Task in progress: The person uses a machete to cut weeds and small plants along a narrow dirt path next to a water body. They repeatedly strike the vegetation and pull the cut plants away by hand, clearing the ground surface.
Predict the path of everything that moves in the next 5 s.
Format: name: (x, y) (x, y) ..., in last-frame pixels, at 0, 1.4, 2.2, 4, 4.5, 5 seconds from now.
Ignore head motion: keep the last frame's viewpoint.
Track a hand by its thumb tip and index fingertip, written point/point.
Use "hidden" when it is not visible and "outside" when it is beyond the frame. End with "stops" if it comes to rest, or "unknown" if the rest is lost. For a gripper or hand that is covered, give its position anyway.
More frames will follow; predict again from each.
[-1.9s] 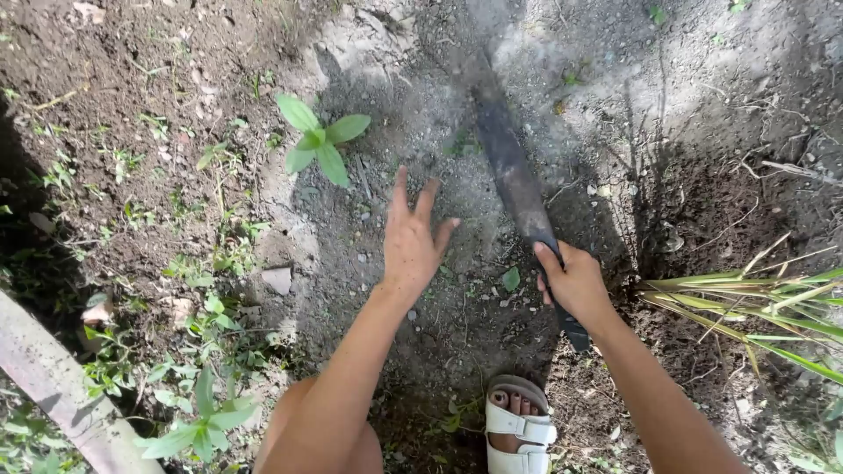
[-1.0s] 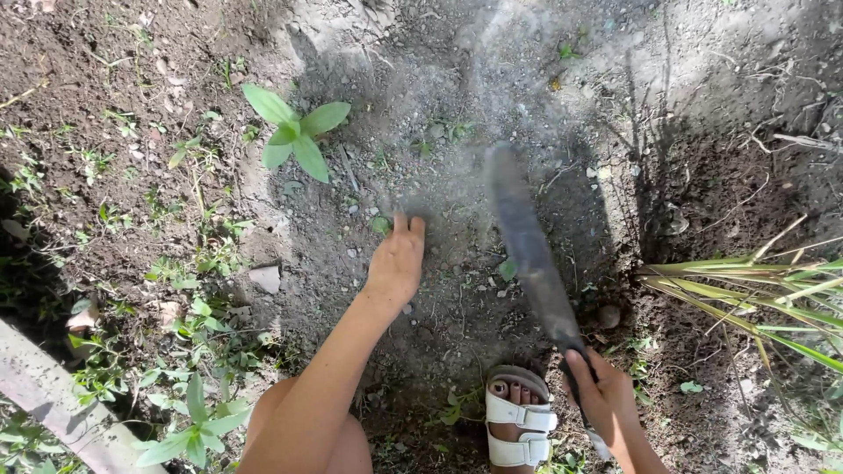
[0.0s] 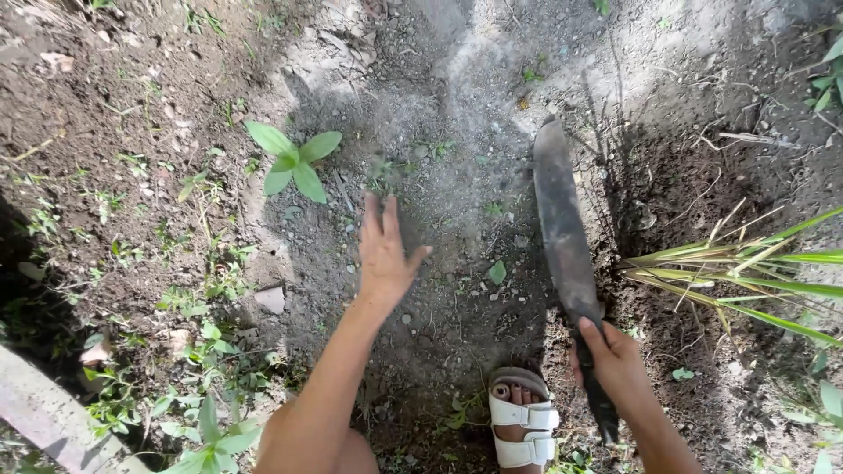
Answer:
machete with black handle: (570, 263) (513, 78) (521, 4) hidden hidden outside
left hand: (433, 247)/(389, 192) (329, 180)/(319, 130) outside outside outside outside
right hand: (582, 325)/(574, 348) (532, 143)/(531, 149) (510, 44)/(503, 60) unknown

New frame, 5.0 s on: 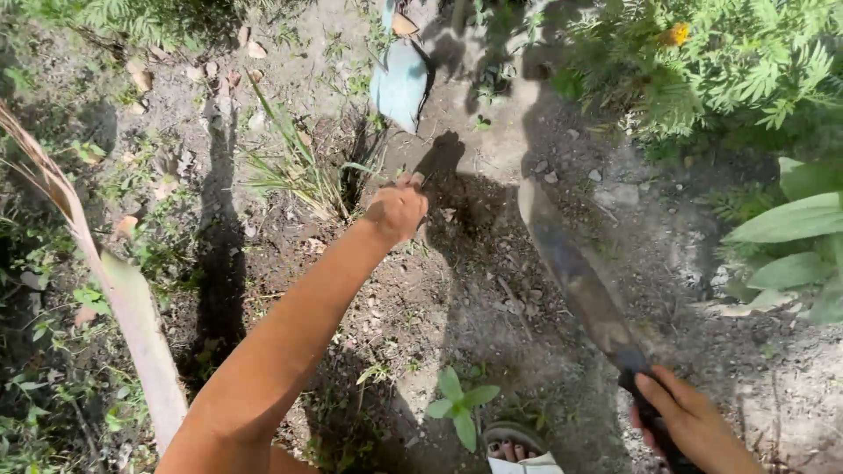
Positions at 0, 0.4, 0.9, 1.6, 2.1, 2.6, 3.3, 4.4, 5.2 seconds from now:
machete with black handle: (599, 313) (576, 151) (570, 141) (573, 186) (571, 185) (568, 168) (561, 136) (523, 146) (515, 186)
small leafy weed clump: (491, 82) (491, 82) (491, 82) (465, 79) (462, 100) (444, 100) (450, 113) (424, 139) (405, 169)
left hand: (394, 195)/(392, 185) (457, 183)/(450, 183) (462, 156)/(461, 145) (487, 116)/(480, 85) (493, 117)/(488, 104) (477, 126)/(469, 107) (489, 134)/(484, 128) (475, 136)/(456, 124) (420, 184)/(404, 193)
right hand: (636, 372)/(630, 382) (577, 180)/(563, 188) (584, 171)/(579, 200) (582, 214)/(572, 231) (583, 221)/(575, 237) (583, 210)/(579, 227) (573, 169)/(565, 193) (547, 186)/(544, 197) (535, 237)/(532, 243)

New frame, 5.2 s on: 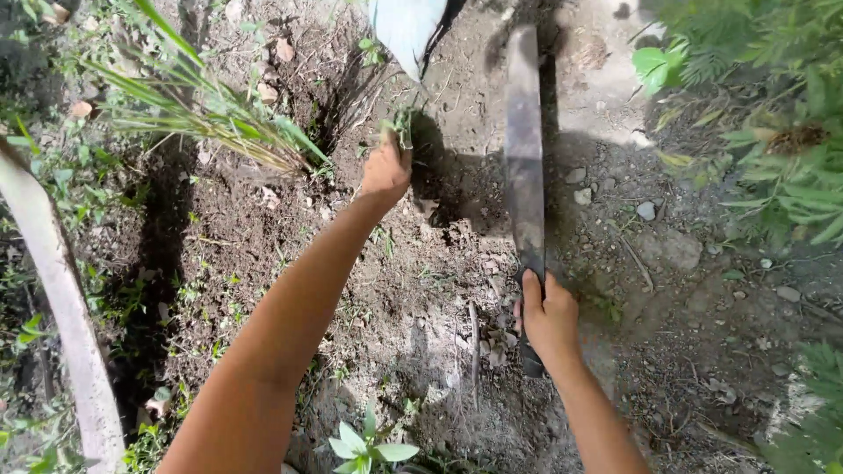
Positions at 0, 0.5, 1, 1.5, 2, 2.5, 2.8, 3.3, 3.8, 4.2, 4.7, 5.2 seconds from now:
machete with black handle: (527, 198) (527, 316) (490, 300) (438, 277) (582, 259) outside outside outside outside (590, 466) (643, 464) (597, 427)
small leafy weed clump: (400, 125) (297, 275) (187, 337) (158, 349) (127, 380) hidden hidden hidden hidden hidden hidden hidden
bunch of loose green weed sprigs: hidden hidden hidden hidden hidden hidden hidden hidden hidden (377, 317) (468, 376) (442, 393)
left hand: (412, 151)/(392, 155) (292, 305)/(297, 306) (188, 358)/(186, 370) (150, 352)/(157, 351) (86, 345)/(112, 355) (218, 343)/(217, 317) (295, 344)/(272, 314) (300, 346)/(274, 314) (262, 336)/(249, 323) (372, 333)/(368, 321) (455, 397)/(457, 384) (441, 424)/(436, 401)
right hand: (528, 280)/(526, 280) (586, 409)/(602, 391) unknown

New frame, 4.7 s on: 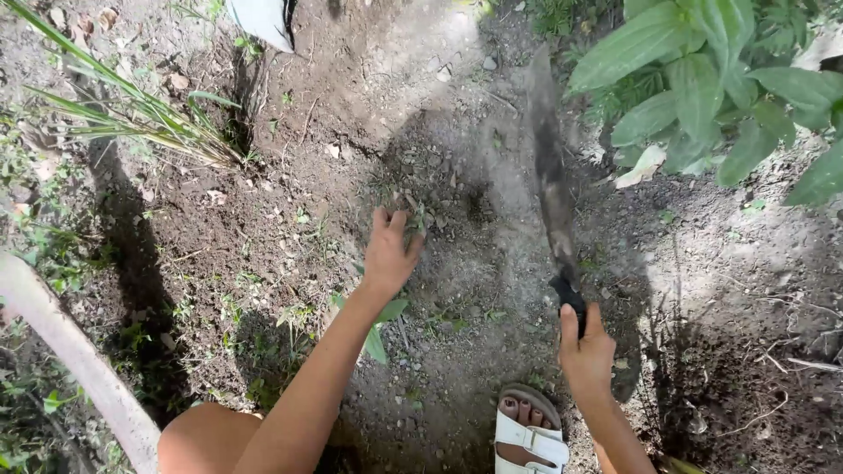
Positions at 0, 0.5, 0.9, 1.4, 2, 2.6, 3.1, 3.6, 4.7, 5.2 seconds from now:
machete with black handle: (556, 211) (512, 198) (489, 226) (524, 263) (445, 243) (400, 262) (376, 262) (341, 258) (391, 267) (448, 242)
bunch of loose green weed sprigs: (415, 215) (404, 237) (375, 242) (362, 245) (376, 239) (294, 278) (260, 323) (276, 305) (296, 308) (262, 304)
left hand: (413, 235)/(410, 225) (412, 259)/(403, 248) (363, 245)/(363, 246) (408, 236)/(392, 260) (362, 240)/(367, 244) (267, 283)/(286, 302) (248, 345)/(252, 341) (320, 319)/(302, 326) (323, 303)/(323, 311) (294, 291)/(292, 250)
right hand: (564, 313)/(565, 316) (542, 263)/(538, 279) (532, 294)/(534, 313) (547, 350)/(536, 351) (476, 361)/(485, 365) (460, 347)/(472, 348) (442, 318)/(450, 324) (415, 300)/(424, 306) (452, 304)/(464, 292) (500, 268)/(531, 265)

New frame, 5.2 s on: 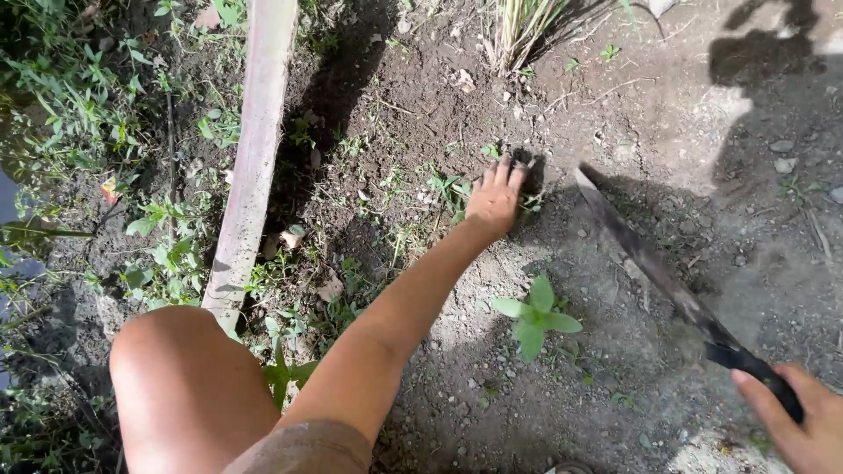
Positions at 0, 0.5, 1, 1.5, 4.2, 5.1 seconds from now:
machete with black handle: (678, 296) (669, 275) (381, 113) (352, 160) outside hidden
bunch of loose green weed sprigs: (452, 192) (367, 130) (275, 167) (265, 176) hidden hidden
left hand: (490, 207)/(518, 172) (401, 184)/(409, 180) (333, 194)/(336, 196) (326, 195)/(326, 202) (534, 208)/(548, 190) unknown
right hand: (730, 368)/(753, 389) (722, 363)/(740, 345) (400, 167)/(410, 170) (369, 208)/(384, 209) outside unknown

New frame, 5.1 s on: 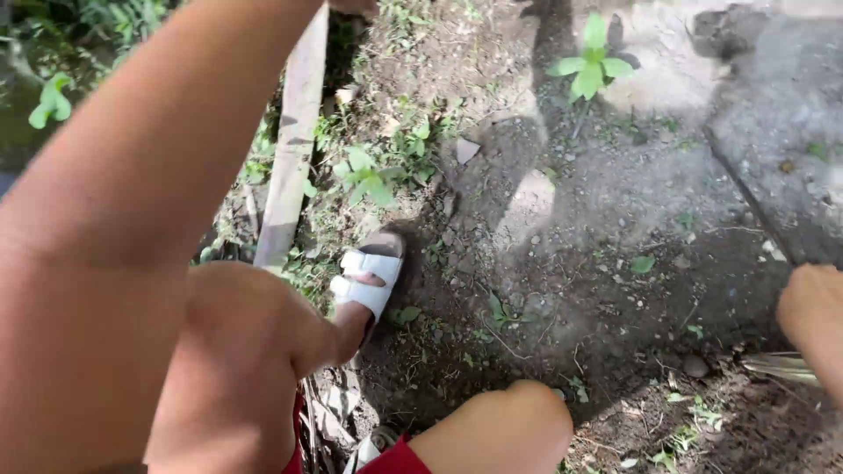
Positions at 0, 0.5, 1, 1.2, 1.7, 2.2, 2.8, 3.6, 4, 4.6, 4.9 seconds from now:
machete with black handle: hidden hidden (710, 262) (569, 230) (436, 235) (456, 217) (457, 222) (460, 239) (434, 235) (464, 224) (471, 204)

